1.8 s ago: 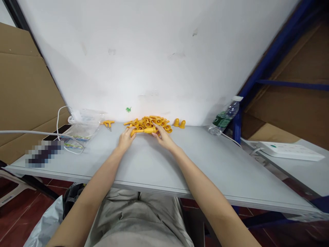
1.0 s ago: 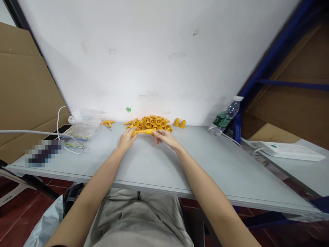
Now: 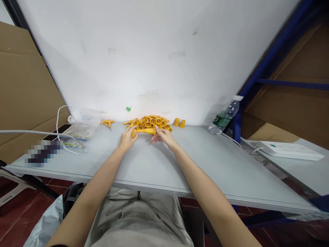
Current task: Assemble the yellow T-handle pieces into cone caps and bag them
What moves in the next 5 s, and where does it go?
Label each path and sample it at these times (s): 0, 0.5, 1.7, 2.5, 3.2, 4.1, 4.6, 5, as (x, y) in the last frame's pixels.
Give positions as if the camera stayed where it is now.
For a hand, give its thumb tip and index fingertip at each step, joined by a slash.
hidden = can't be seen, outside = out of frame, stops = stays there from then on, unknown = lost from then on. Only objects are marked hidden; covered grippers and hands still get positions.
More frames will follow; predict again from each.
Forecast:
yellow T-handle corkscrew: (135, 132) (135, 131) (135, 131) (135, 131) (135, 132) (135, 133) (132, 135) (126, 130)
yellow cone cap: (150, 131) (148, 130) (149, 131) (149, 132) (149, 132) (149, 135) (146, 136) (138, 132)
left hand: (137, 134)/(137, 127) (139, 135)/(137, 126) (139, 133)/(138, 127) (138, 133)/(138, 127) (138, 133)/(138, 127) (137, 131)/(134, 124) (128, 128)/(130, 129) (119, 127)/(123, 128)
right hand: (155, 125)/(155, 135) (152, 131)/(151, 126) (152, 132)/(150, 126) (152, 130)/(151, 132) (152, 127)/(152, 133) (152, 131)/(151, 135) (148, 132)/(148, 135) (141, 129)/(139, 131)

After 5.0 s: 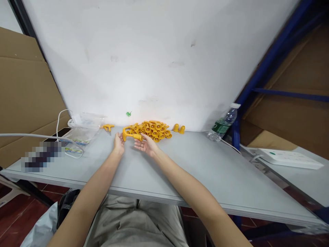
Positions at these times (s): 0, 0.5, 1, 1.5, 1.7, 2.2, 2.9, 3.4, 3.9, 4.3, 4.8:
yellow T-handle corkscrew: (125, 135) (143, 111) (144, 114) (144, 117) stops
yellow cone cap: (138, 137) (149, 119) (147, 123) (146, 125) hidden hidden hidden hidden hidden hidden hidden
left hand: (118, 132)/(123, 133) (118, 132)/(123, 133) (120, 132)/(125, 133) (121, 132)/(126, 133) (121, 132)/(126, 133) (122, 133)/(126, 134) (123, 133)/(127, 134) (125, 133)/(128, 133) stops
right hand: (141, 134)/(139, 136) (144, 117)/(146, 114) (146, 126)/(144, 122) (145, 130)/(143, 124) (145, 130)/(143, 124) (169, 123)/(170, 118) (182, 135)/(182, 129) (180, 135)/(179, 128) (179, 133)/(179, 128) (180, 132)/(179, 132) (179, 135)/(177, 134)

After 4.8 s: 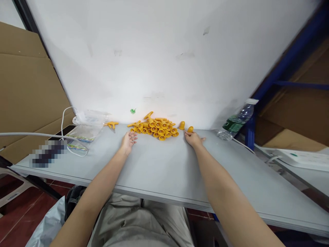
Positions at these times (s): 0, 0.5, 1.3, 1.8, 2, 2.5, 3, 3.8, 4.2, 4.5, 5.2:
yellow T-handle corkscrew: (110, 125) (110, 125) (110, 125) (113, 127) (113, 126) (115, 127) (122, 140) (122, 143) (124, 145) (125, 147) (131, 137)
yellow cone cap: (190, 130) (190, 136) (191, 136) (191, 136) (190, 136) (191, 136) (190, 136) (193, 130) (184, 125) (169, 125) (155, 136)
left hand: (130, 132)/(134, 132) (129, 135)/(131, 129) (116, 133)/(117, 131) (118, 129)/(117, 129) (119, 127)/(117, 127) (116, 125)/(117, 125) (129, 125)/(128, 125) (143, 145)/(139, 145) (140, 142)/(137, 139) (127, 148)/(124, 142) (130, 137)/(130, 135)
right hand: (186, 133)/(184, 132) (185, 141)/(183, 138) (185, 141)/(184, 137) (185, 141)/(184, 137) (185, 141)/(183, 137) (185, 141)/(184, 138) (185, 141)/(184, 137) (189, 132)/(190, 128) (179, 131)/(185, 126) (169, 132)/(170, 125) (157, 139)/(155, 132)

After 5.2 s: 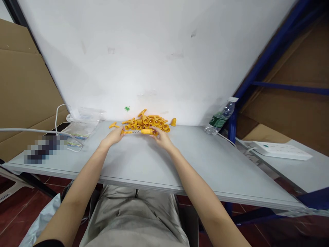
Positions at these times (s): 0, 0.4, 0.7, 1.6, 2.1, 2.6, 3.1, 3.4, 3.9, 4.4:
yellow T-handle corkscrew: (125, 132) (131, 130) (136, 127) (135, 132) (134, 132) (135, 132) (133, 132) (133, 131) (134, 131) (134, 128)
left hand: (124, 134)/(125, 132) (132, 131)/(133, 128) (138, 129)/(138, 125) (138, 134)/(137, 129) (138, 134)/(137, 128) (140, 135)/(138, 129) (137, 132)/(136, 129) (137, 132)/(136, 128) (138, 132)/(137, 128) (137, 130)/(135, 121)
right hand: (150, 135)/(148, 128) (150, 134)/(148, 127) (153, 130)/(152, 133) (152, 127)/(155, 135) (152, 130)/(151, 130) (154, 124)/(154, 137) (150, 133)/(151, 129) (151, 131)/(152, 130) (152, 125)/(155, 134) (151, 122)/(149, 125)

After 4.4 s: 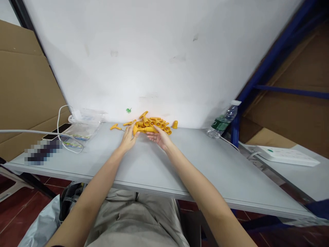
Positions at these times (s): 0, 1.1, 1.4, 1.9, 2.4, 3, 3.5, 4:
yellow T-handle corkscrew: (136, 130) (136, 118) (137, 116) (134, 119) stops
yellow cone cap: (149, 129) hidden hidden (139, 122) stops
yellow cone cap: (175, 125) (175, 125) (175, 125) (175, 125) (175, 125) (176, 123) (176, 126) (178, 134)
left hand: (138, 132)/(136, 123) (138, 134)/(139, 130) (139, 134)/(140, 131) (139, 135)/(141, 133) (140, 139)/(143, 138) (145, 143)/(149, 144) (144, 143)/(147, 144) (120, 131)/(120, 127)
right hand: (153, 124)/(150, 128) (137, 123)/(140, 121) (137, 123)/(139, 119) (141, 118)/(143, 117) (177, 120)/(179, 112) (173, 126)/(176, 124) (173, 130)/(176, 130) (174, 137)/(179, 137)

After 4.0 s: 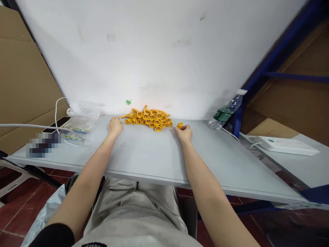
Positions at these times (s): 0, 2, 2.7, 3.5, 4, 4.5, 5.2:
yellow T-handle corkscrew: hidden (126, 121) (131, 124) (132, 123) (132, 123) stops
yellow cone cap: (180, 126) (172, 117) (150, 124) (148, 125) (148, 125) (150, 125) (151, 123)
left hand: (120, 123)/(121, 120) (128, 123)/(129, 118) (130, 127)/(133, 122) (133, 126)/(135, 122) (133, 126)/(136, 122) (134, 126)/(137, 122) (138, 126)/(138, 122)
right hand: (175, 129)/(181, 128) (171, 120)/(176, 118) (150, 127)/(152, 121) (150, 126)/(150, 125) (151, 125)/(153, 133) (151, 124)/(149, 125) (153, 126)/(151, 119)

